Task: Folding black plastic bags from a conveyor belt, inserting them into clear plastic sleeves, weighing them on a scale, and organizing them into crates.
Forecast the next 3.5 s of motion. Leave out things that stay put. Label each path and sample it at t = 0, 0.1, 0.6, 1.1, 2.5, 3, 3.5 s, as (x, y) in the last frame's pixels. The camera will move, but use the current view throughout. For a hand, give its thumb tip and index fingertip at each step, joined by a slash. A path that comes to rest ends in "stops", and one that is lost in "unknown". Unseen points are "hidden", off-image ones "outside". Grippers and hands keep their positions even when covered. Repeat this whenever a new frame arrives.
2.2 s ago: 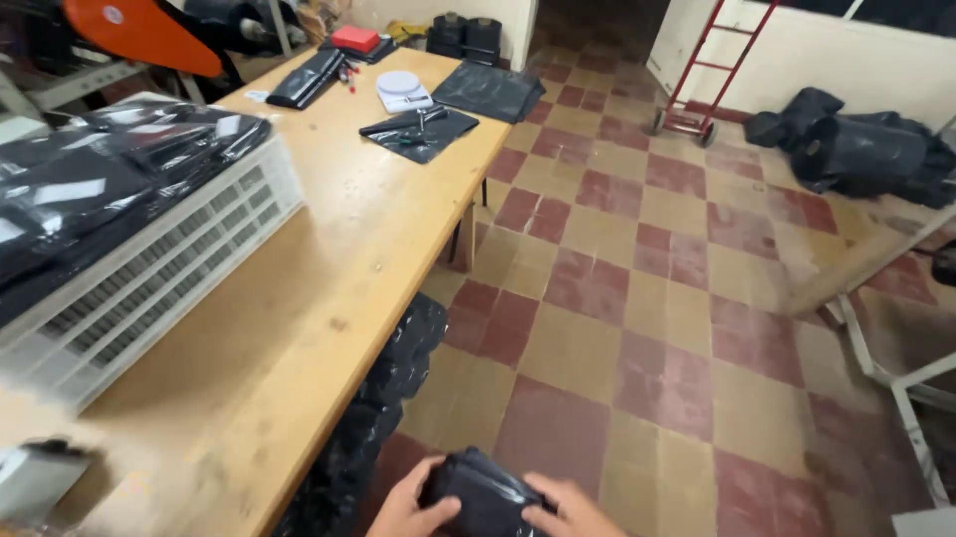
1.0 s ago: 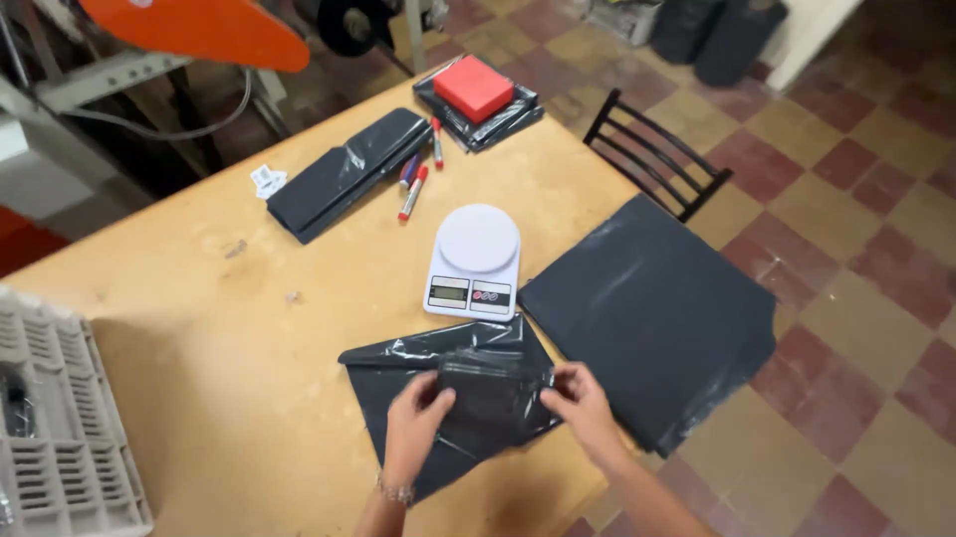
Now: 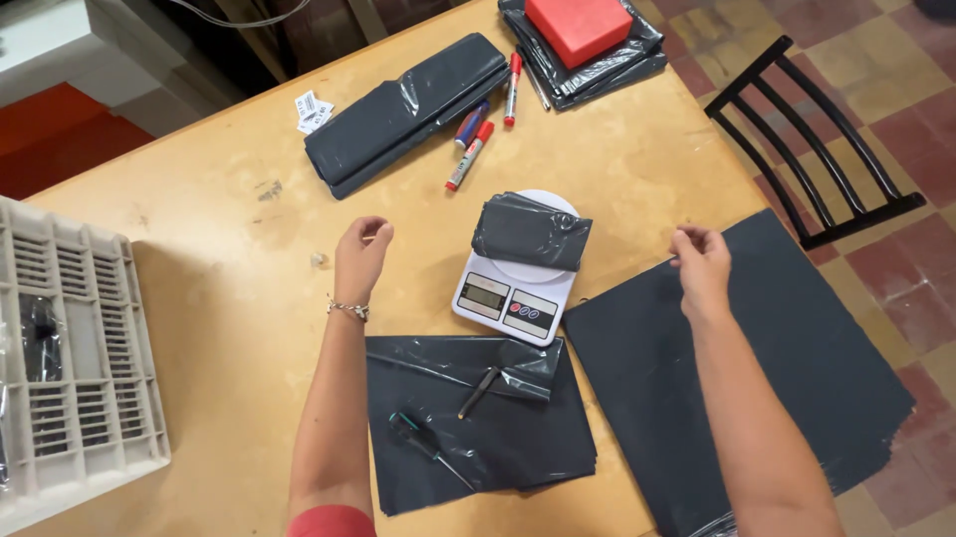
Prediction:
folded black plastic bag bundle: (530, 234) (530, 234) (530, 234) (534, 225) outside outside outside
left hand: (391, 226)/(386, 220) (390, 230)/(386, 224) (420, 224)/(417, 218) (494, 220)/(479, 218) outside outside outside
right hand: (675, 234)/(681, 229) (677, 233)/(681, 229) (667, 232)/(671, 227) (579, 228)/(592, 224) outside outside outside

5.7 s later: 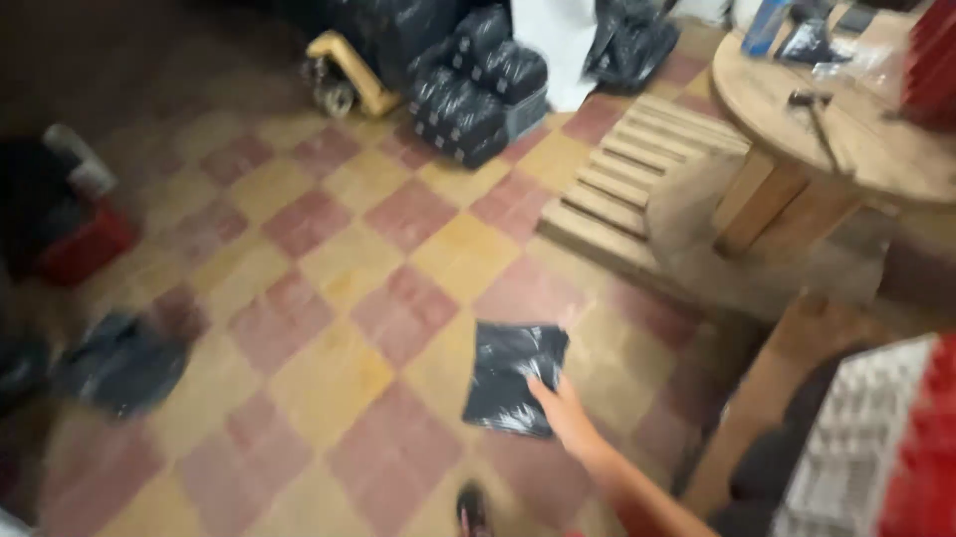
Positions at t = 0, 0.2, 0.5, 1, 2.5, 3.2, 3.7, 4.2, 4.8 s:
folded black plastic bag bundle: (514, 377) (554, 312) (580, 223) (504, 72) outside outside outside outside outside
right hand: (530, 388)/(528, 379) (566, 316)/(566, 319) (585, 221)/(589, 226) (511, 68)/(516, 72) outside (832, 47)/(843, 54) (853, 36)/(856, 47) (842, 32)/(840, 41) (849, 41)/(843, 51)

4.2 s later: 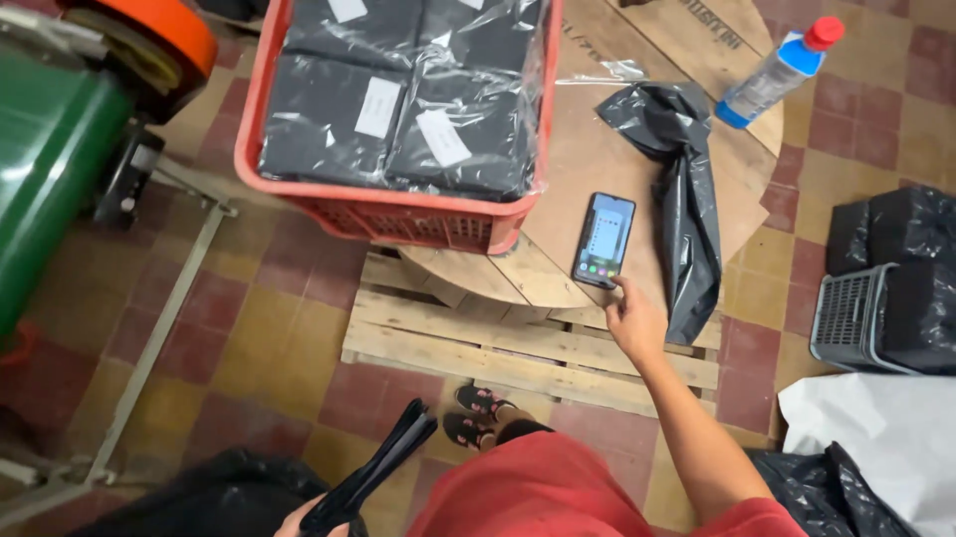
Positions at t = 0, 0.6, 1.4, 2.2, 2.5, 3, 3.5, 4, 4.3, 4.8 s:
folded black plastic bag bundle: (370, 470) (369, 442) (530, 340) (545, 273) stops
black smartphone: (603, 240) (603, 240) (608, 233) (565, 310) (469, 353) (382, 417) (374, 423) (340, 430) (321, 424) (341, 392)
left hand: (334, 512)/(339, 499) (343, 475)/(340, 461) (521, 331)/(526, 313) (535, 315)/(541, 297) (439, 355)/(443, 335) (356, 419)/(358, 404) (331, 410)/(344, 398) (312, 450)/(304, 417) (327, 450)/(289, 400) (371, 452)/(298, 389)
right hand: (614, 306)/(612, 279) (596, 296)/(596, 269) (574, 257)/(636, 238) (542, 365)/(602, 294) (484, 386)/(498, 311) (405, 403)/(380, 380) (401, 411)/(379, 390) (386, 413)/(345, 388) (376, 432)/(329, 386) (406, 415)/(352, 355)

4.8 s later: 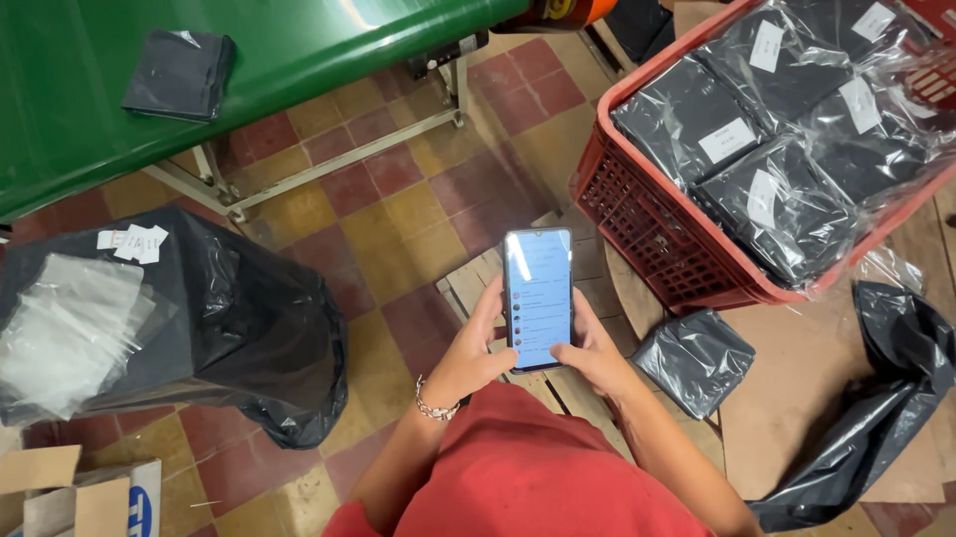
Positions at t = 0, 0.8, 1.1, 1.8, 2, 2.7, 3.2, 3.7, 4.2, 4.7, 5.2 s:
black smartphone: (539, 298) (553, 311) (555, 315) (563, 319) (563, 320) (554, 331) (555, 317) (549, 306) (544, 300) stops
left hand: (508, 356)/(502, 271) (533, 366)/(523, 275) (538, 367)/(523, 282) (542, 374)/(533, 286) (543, 376)/(533, 289) (540, 302)/(538, 293) (525, 330)/(537, 307) (527, 351)/(518, 275) (523, 354)/(523, 268) (524, 359)/(514, 264) (519, 354)/(516, 264)
right hand: (547, 356)/(547, 283) (562, 371)/(558, 297) (563, 370)/(563, 301) (569, 359)/(575, 311) (571, 358)/(575, 312) (567, 373)/(563, 323) (570, 357)/(567, 309) (568, 370)/(555, 298) (559, 374)/(553, 294) (555, 368)/(555, 290) (557, 365)/(556, 287)

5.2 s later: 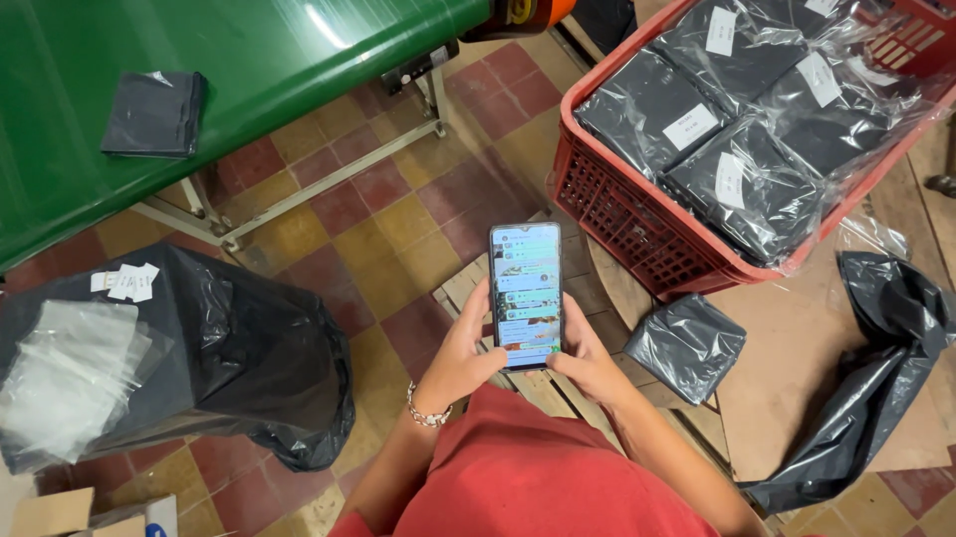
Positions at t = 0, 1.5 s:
black smartphone: (526, 295) (528, 318)
left hand: (505, 358)/(494, 269) (508, 354)/(509, 304)
right hand: (545, 365)/(537, 288) (547, 328)/(542, 321)

